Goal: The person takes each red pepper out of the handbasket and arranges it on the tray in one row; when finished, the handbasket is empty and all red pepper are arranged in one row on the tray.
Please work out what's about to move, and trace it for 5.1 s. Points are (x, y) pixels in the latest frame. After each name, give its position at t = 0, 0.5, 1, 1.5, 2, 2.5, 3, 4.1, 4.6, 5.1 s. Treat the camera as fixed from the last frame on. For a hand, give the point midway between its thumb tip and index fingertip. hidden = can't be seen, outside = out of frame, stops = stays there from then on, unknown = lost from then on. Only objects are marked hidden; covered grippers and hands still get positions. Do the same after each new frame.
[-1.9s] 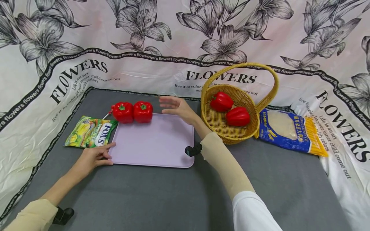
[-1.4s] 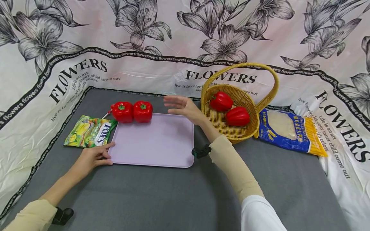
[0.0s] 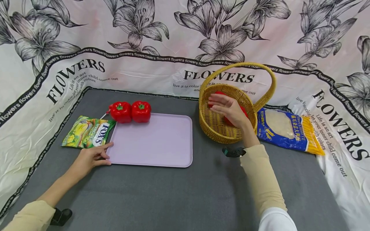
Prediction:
red bell pepper: (220, 96) (220, 96) (220, 96) (217, 100) (216, 100) (213, 101) (213, 105) (210, 104) (211, 106) (212, 107)
right hand: (214, 102) (224, 95) (225, 95) (220, 95) (220, 96) (216, 99) (217, 103) (212, 101) (214, 103) (216, 104)

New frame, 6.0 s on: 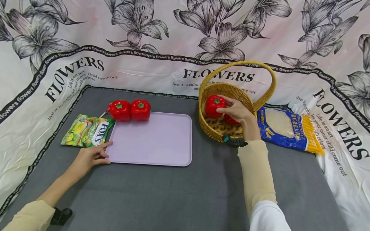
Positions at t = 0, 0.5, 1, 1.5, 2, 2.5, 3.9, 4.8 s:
red bell pepper: (215, 107) (214, 105) (208, 105) (199, 104) (186, 103) (176, 105) (167, 111) (161, 110)
right hand: (218, 103) (217, 102) (212, 102) (203, 102) (190, 100) (180, 102) (171, 108) (164, 107)

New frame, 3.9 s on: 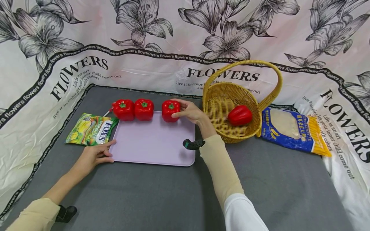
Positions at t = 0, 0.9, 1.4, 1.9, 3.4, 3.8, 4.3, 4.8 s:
red bell pepper: (171, 110) (164, 109) stops
left hand: (116, 159) (117, 159) (116, 158) (116, 158) (117, 158) (117, 158) (118, 152) (118, 155)
right hand: (174, 108) (168, 107) (166, 106) (165, 107) (182, 105) (192, 108) (217, 108) (252, 104)

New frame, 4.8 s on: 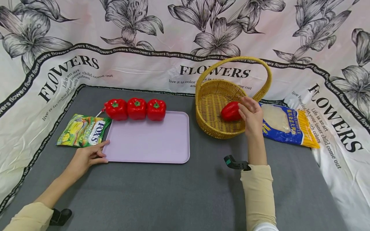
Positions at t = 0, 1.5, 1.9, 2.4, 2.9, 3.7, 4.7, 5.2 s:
red bell pepper: (232, 112) (219, 113) (216, 113) (213, 111) (211, 111) (213, 111) (213, 105) (204, 105)
right hand: (243, 100) (228, 107) (225, 107) (219, 107) (215, 109) (213, 109) (214, 102) (204, 101)

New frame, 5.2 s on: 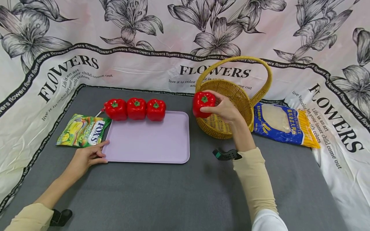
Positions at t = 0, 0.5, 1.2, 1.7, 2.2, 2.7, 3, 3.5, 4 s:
red bell pepper: (204, 105) (191, 106) (178, 109) (176, 112) stops
right hand: (204, 101) (192, 101) (178, 105) (177, 110) (176, 109) (180, 107) stops

